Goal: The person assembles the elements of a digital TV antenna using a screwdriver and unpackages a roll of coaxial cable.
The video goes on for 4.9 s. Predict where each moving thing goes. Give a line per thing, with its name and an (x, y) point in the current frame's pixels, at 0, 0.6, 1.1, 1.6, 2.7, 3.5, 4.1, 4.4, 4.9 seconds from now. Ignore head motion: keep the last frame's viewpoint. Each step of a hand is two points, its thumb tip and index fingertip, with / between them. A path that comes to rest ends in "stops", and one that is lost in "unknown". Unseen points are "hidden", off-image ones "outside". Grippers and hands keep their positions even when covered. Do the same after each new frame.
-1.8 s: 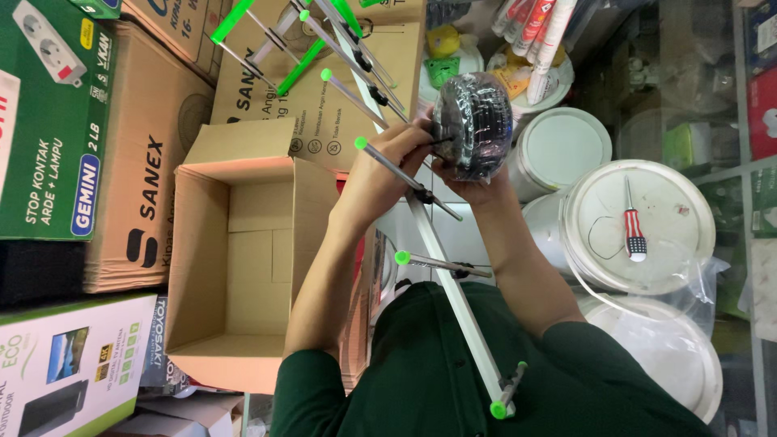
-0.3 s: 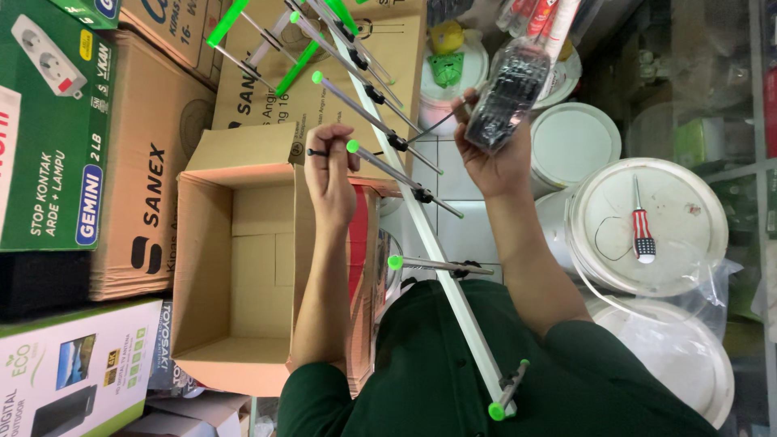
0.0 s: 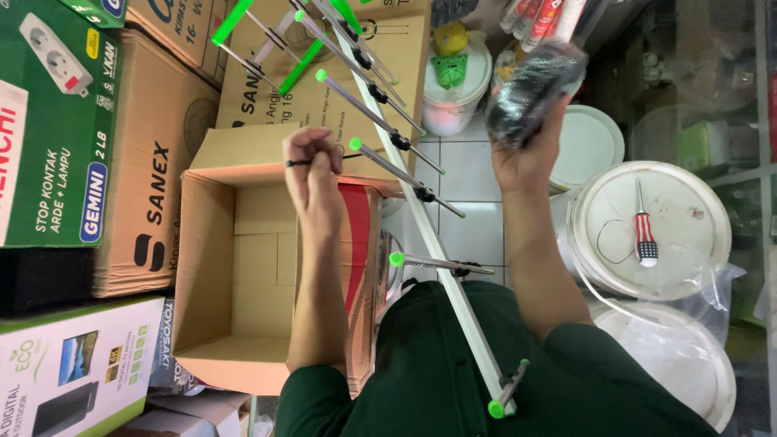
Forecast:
plastic-wrapped roll of black coaxial cable: (534, 95) (520, 110) (502, 116) (523, 150) (458, 115) (462, 109) (462, 120) (465, 119) (506, 139)
left hand: (321, 153)/(324, 136) (294, 165)/(293, 155) (266, 232)/(272, 195) (343, 173)/(366, 164) (372, 177)/(376, 158) (377, 168)/(374, 133) (378, 163)/(380, 157) (382, 161)/(387, 167) (385, 161)/(382, 157)
right hand: (563, 98)/(538, 77) (533, 110)/(505, 92) (517, 120)/(497, 98) (550, 124)/(492, 104) (461, 101)/(418, 105) (461, 106)/(419, 107) (470, 104)/(425, 107) (474, 105)/(431, 104) (521, 109)/(474, 96)

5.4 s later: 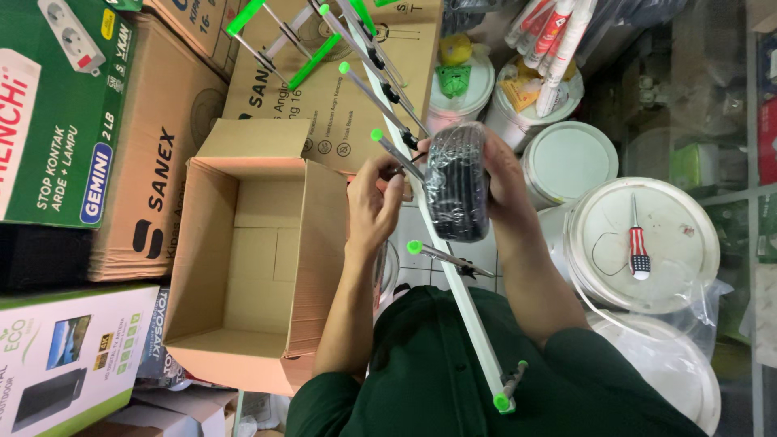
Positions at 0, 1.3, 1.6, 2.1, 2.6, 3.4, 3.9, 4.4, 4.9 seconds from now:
plastic-wrapped roll of black coaxial cable: (459, 182) (487, 183) (485, 173) (489, 150) (493, 143) (482, 106) (470, 103) (459, 102) (460, 104)
silver TV antenna with green tips: (415, 182) (415, 182) (415, 182) (415, 182) (415, 182) (409, 174) (393, 148) (386, 144) (386, 148)
left hand: (399, 174)/(397, 165) (383, 163)/(399, 173) (395, 165)/(410, 164) (339, 124)/(313, 91) (330, 113)/(326, 76) (399, 106)/(404, 101) (410, 107)/(408, 107) (412, 107)/(412, 105) (414, 108)/(415, 106)
right hand: (491, 139)/(448, 131) (500, 150)/(453, 149) (500, 146)/(455, 142) (502, 129)/(458, 124) (508, 127)/(461, 119) (472, 106)/(434, 109) (468, 104)/(436, 107) (438, 123)/(431, 111) (440, 118)/(428, 114)

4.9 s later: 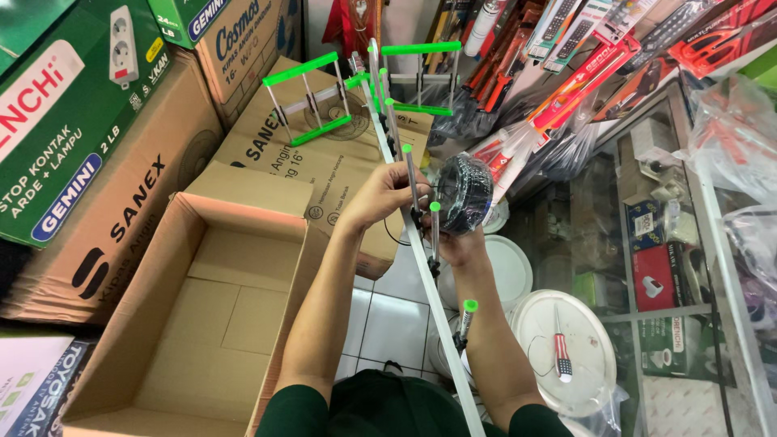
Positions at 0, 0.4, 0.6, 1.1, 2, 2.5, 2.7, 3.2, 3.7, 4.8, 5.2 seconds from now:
plastic-wrapped roll of black coaxial cable: (463, 193) (466, 194) (466, 195) (454, 188) (444, 188) stops
left hand: (425, 190)/(425, 188) (424, 189)/(421, 190) (423, 188)/(420, 189) (416, 180)/(419, 178) (404, 179)/(410, 174) (403, 186)/(410, 178) (398, 187)/(405, 178) (398, 181)/(402, 176) (404, 183)/(406, 180) (403, 185)/(410, 178) (406, 184)/(412, 178)
right hand: (443, 201)/(432, 197) (455, 198)/(440, 193) (473, 196)/(454, 191) (478, 198)/(453, 187) (471, 195)/(451, 185) stops

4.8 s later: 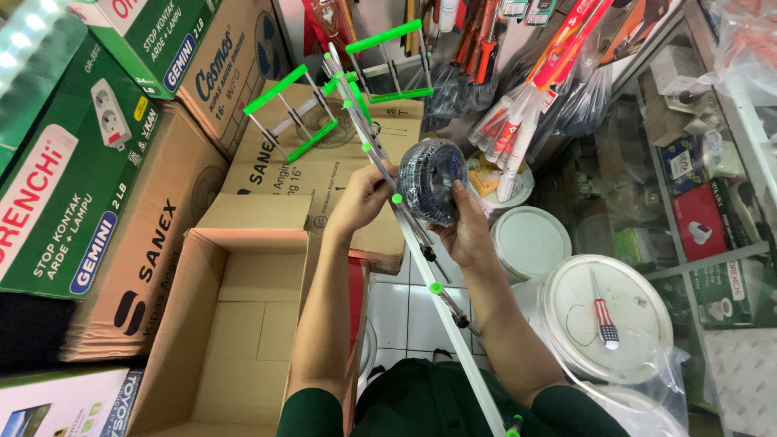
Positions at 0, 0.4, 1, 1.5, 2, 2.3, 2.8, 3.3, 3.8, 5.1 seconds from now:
plastic-wrapped roll of black coaxial cable: (432, 181) (432, 181) (431, 180) (430, 181) (427, 174) (421, 172) (414, 179) stops
left hand: (395, 182)/(400, 175) (398, 180)/(402, 174) (393, 184)/(400, 172) (398, 183)/(399, 177) (394, 177)/(396, 170) (395, 180)/(395, 171) (387, 182)/(387, 170) (383, 178)/(383, 159) (384, 174)/(397, 152) (432, 188)/(401, 145)
right hand: (461, 183)/(442, 178) (460, 182)/(441, 177) (460, 180)/(441, 177) (458, 181)/(437, 180) (452, 174)/(434, 175) (448, 170)/(431, 179) (435, 176)/(424, 169) (440, 167)/(414, 171) (435, 176)/(417, 172) (451, 222)/(443, 227)

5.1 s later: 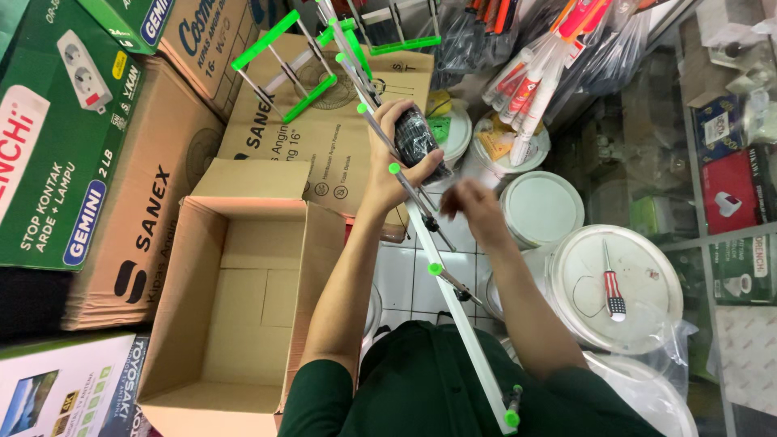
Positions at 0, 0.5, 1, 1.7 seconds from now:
right hand: (456, 188)/(447, 193) (419, 234)/(401, 228) (454, 194)/(447, 190) (460, 149)/(443, 140)

